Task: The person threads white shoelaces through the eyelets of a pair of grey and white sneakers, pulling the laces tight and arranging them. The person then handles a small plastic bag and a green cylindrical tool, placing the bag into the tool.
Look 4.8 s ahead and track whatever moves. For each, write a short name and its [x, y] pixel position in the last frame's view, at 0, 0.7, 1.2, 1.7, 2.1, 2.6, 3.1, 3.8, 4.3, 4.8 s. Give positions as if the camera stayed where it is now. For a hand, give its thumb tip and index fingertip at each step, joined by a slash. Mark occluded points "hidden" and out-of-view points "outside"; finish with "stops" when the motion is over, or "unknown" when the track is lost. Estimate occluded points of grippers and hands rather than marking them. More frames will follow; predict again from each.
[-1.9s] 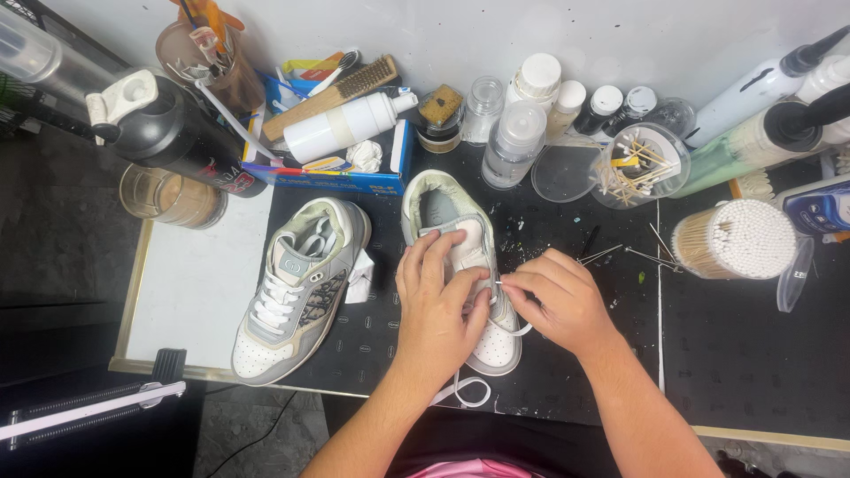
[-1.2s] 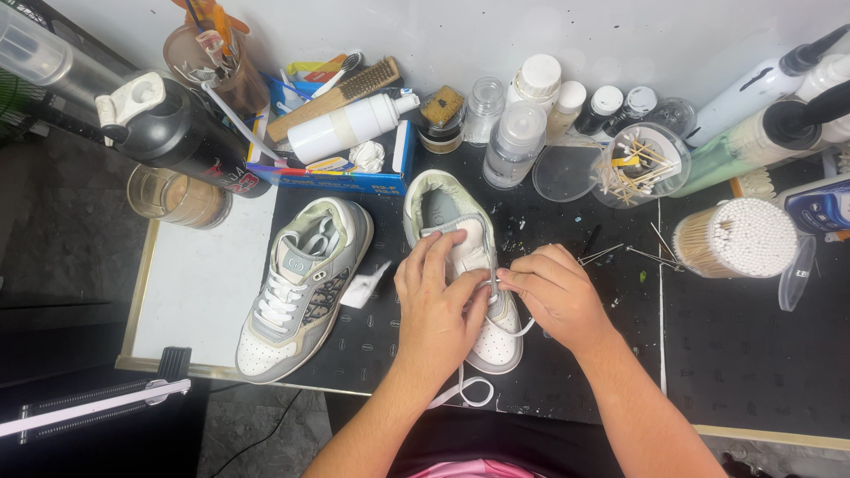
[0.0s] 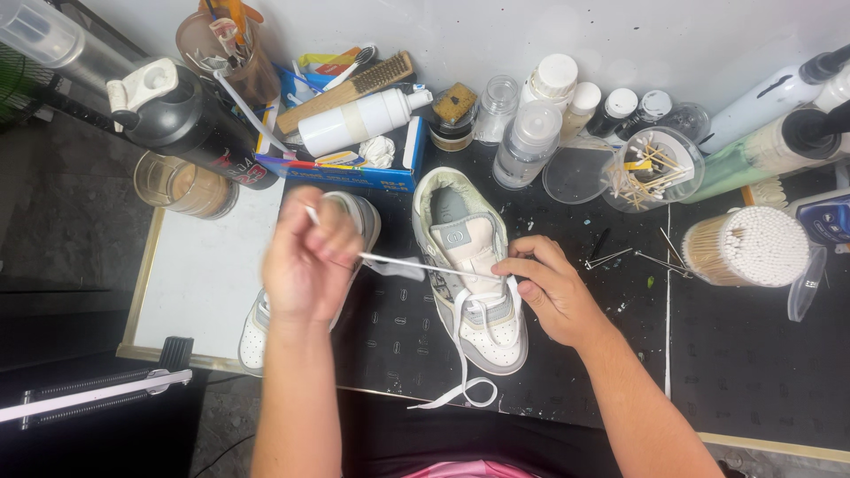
white shoelace: [483, 295] [484, 291] [485, 293] [482, 297] [479, 296] [480, 297] [477, 300] [470, 304] [468, 303] [469, 295]
left hand: [295, 202]/[310, 206] [206, 165]/[216, 184] [478, 287]/[472, 273] [456, 275]/[464, 259] [451, 267]/[450, 258] [474, 234]/[449, 228] [478, 224]/[460, 234] [439, 213]/[443, 197] [299, 218]/[310, 207] [172, 248]/[193, 239]
right hand: [513, 283]/[497, 270] [514, 285]/[499, 267] [479, 336]/[493, 263] [483, 334]/[502, 274] [484, 332]/[504, 275] [465, 329]/[507, 234] [457, 324]/[500, 233] [463, 319]/[469, 281] [538, 310]/[524, 319] [713, 256]/[706, 233]

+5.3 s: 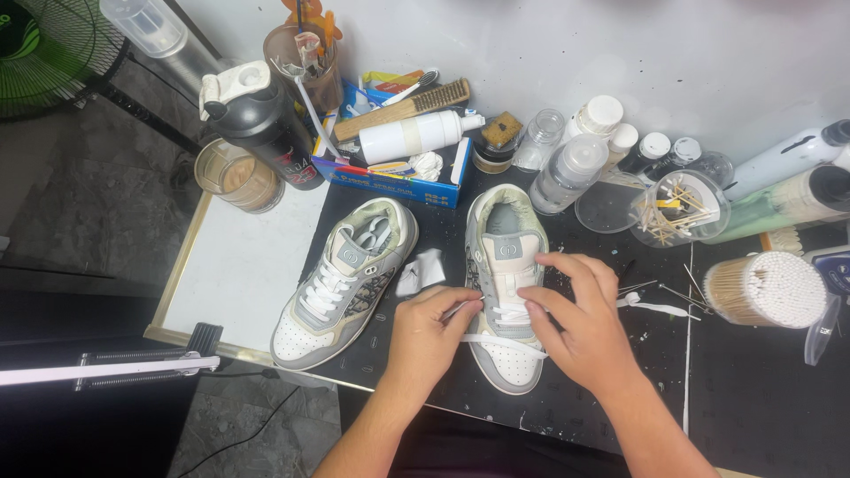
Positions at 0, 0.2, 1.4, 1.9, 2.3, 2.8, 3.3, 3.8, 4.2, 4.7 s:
white shoelace: [509, 315] [501, 314] [518, 315] [513, 299] [515, 305] [517, 306] [521, 302] [518, 304] [519, 304] [527, 302]
left hand: [477, 305]/[477, 293] [483, 305]/[477, 295] [502, 302]/[491, 283] [490, 285]/[486, 279] [497, 280]/[495, 263] [543, 247]/[541, 227] [551, 220]/[544, 219] [548, 219]/[541, 220] [550, 219]/[542, 220] [549, 242]/[542, 214]
right hand: [531, 308]/[524, 291] [513, 303]/[507, 289] [541, 293]/[543, 285] outside [671, 282]/[674, 271] [540, 320]/[554, 307] [554, 298]/[557, 287] [582, 299]/[575, 297] [596, 270]/[595, 292] [603, 274]/[591, 289]

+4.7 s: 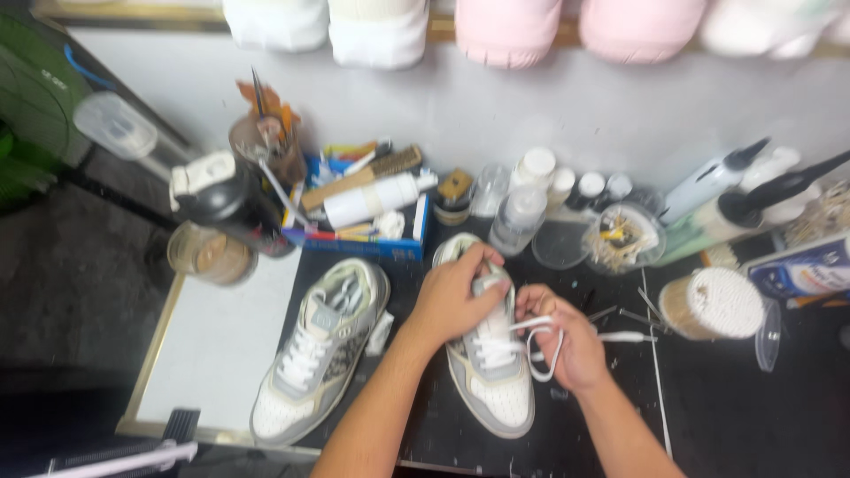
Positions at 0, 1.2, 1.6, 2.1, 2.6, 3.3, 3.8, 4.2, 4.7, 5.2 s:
grey and white sneaker: [481, 333] [490, 350] [490, 356] [491, 351] [487, 357] [508, 318] stops
white shoelace: [494, 347] [496, 347] [495, 352] [496, 348] [495, 351] [504, 347] [502, 348] [542, 348] [496, 340] [531, 337]
left hand: [503, 288]/[495, 263] [513, 296]/[506, 291] [508, 301]/[507, 288] [503, 299]/[510, 288] [503, 307]/[504, 297] [526, 268]/[525, 276] [321, 287]/[304, 279] [541, 378]/[538, 333] [612, 391]/[598, 338] [519, 334]/[521, 312]
right hand: [558, 312]/[550, 328] [549, 318]/[535, 331] [550, 321]/[538, 335] [552, 314]/[539, 329] [547, 307]/[542, 321] [668, 341]/[664, 325] [609, 344]/[615, 332] [628, 353]/[624, 346] [641, 351]/[638, 332] [549, 361]/[556, 325]

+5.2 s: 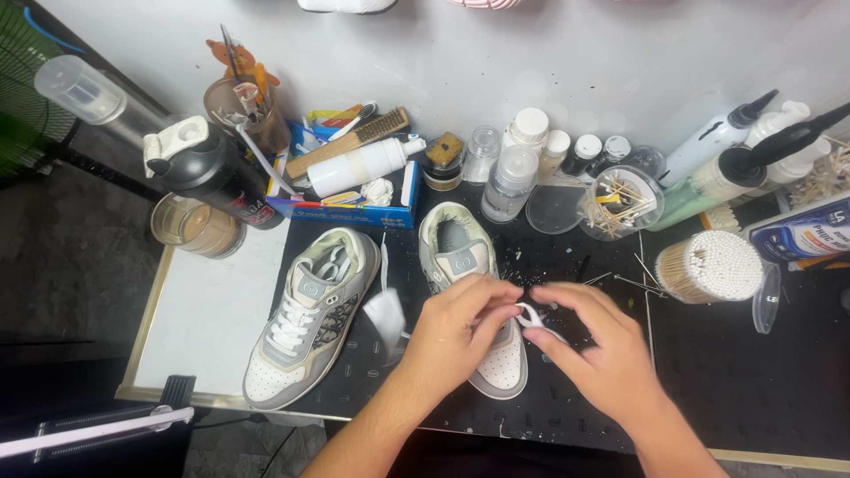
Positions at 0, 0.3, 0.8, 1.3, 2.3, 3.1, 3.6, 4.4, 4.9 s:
grey and white sneaker: [469, 279] [470, 290] [471, 290] [469, 309] [469, 313] [475, 303] [471, 295] [473, 302] [473, 302]
white shoelace: [523, 316] [493, 316] [501, 315] [502, 321] [480, 323] [481, 321] [489, 316] [481, 318] [482, 319]
left hand: [511, 313]/[513, 290] [492, 298]/[488, 280] [493, 308]/[493, 289] [491, 309]/[490, 295] [182, 236]/[184, 231] [503, 356]/[482, 297] [477, 319]/[471, 303] [475, 256]/[465, 263] [465, 247]/[459, 260]
right hand: [542, 341]/[550, 303] [519, 307]/[515, 297] [510, 306]/[513, 299] [509, 312]/[508, 297] [500, 289]/[496, 290] [511, 320]/[501, 307] [503, 310]/[503, 298] [507, 311]/[508, 304] [471, 346]/[502, 292]

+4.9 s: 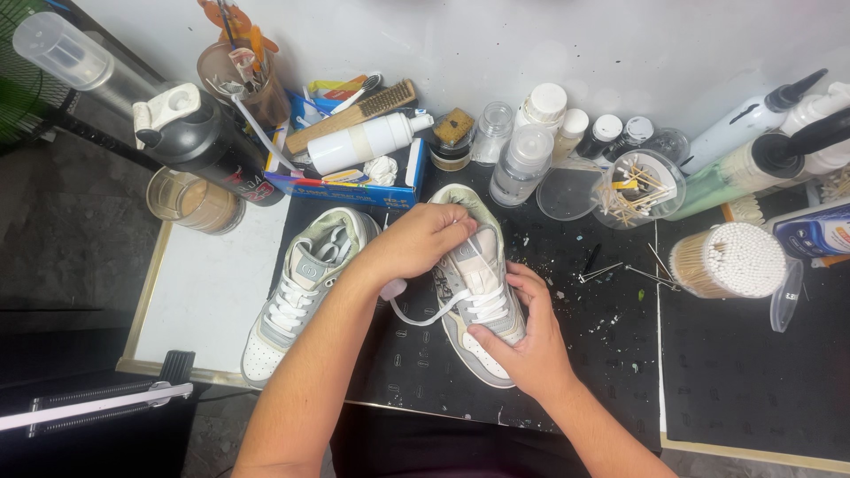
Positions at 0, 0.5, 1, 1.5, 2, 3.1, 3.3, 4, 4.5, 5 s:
left hand: [472, 227]/[465, 240] [464, 224]/[476, 234] [448, 226]/[450, 234] [369, 259]/[354, 252] [320, 283]/[324, 300] [401, 306]/[430, 306] [477, 303]/[503, 289] [465, 278]/[503, 198] [475, 275]/[507, 222] [466, 291]/[512, 229]
right hand: [474, 330]/[508, 276] [474, 330]/[505, 277] [469, 334]/[468, 300] [483, 327]/[486, 324] [573, 267]/[574, 260] [522, 298]/[522, 294] [530, 306]/[526, 293] [498, 287]/[501, 277] [507, 295]/[507, 282] [495, 292]/[497, 280]

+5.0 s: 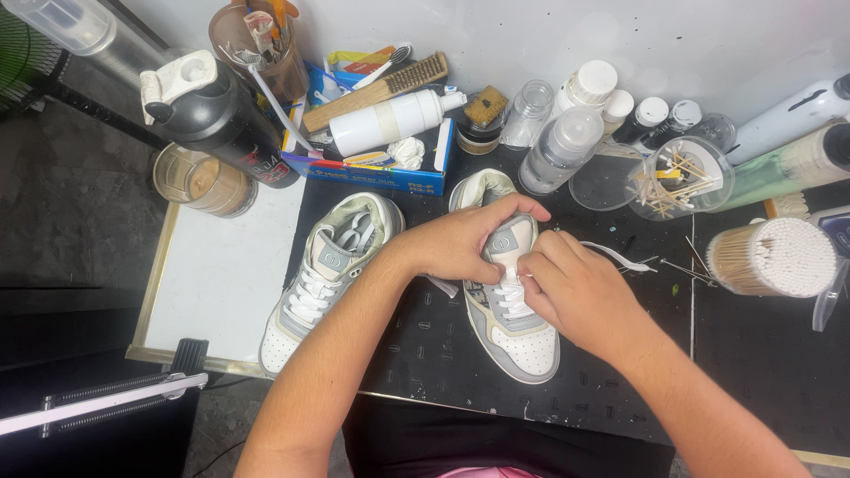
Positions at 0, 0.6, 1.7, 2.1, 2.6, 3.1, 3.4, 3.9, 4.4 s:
left hand: [493, 281]/[544, 216] [493, 279]/[539, 221] [499, 274]/[531, 225] [499, 270]/[533, 223] [497, 273]/[535, 213] [502, 276]/[516, 230] [501, 293]/[500, 268] [438, 269]/[436, 268] [170, 272]/[182, 276]

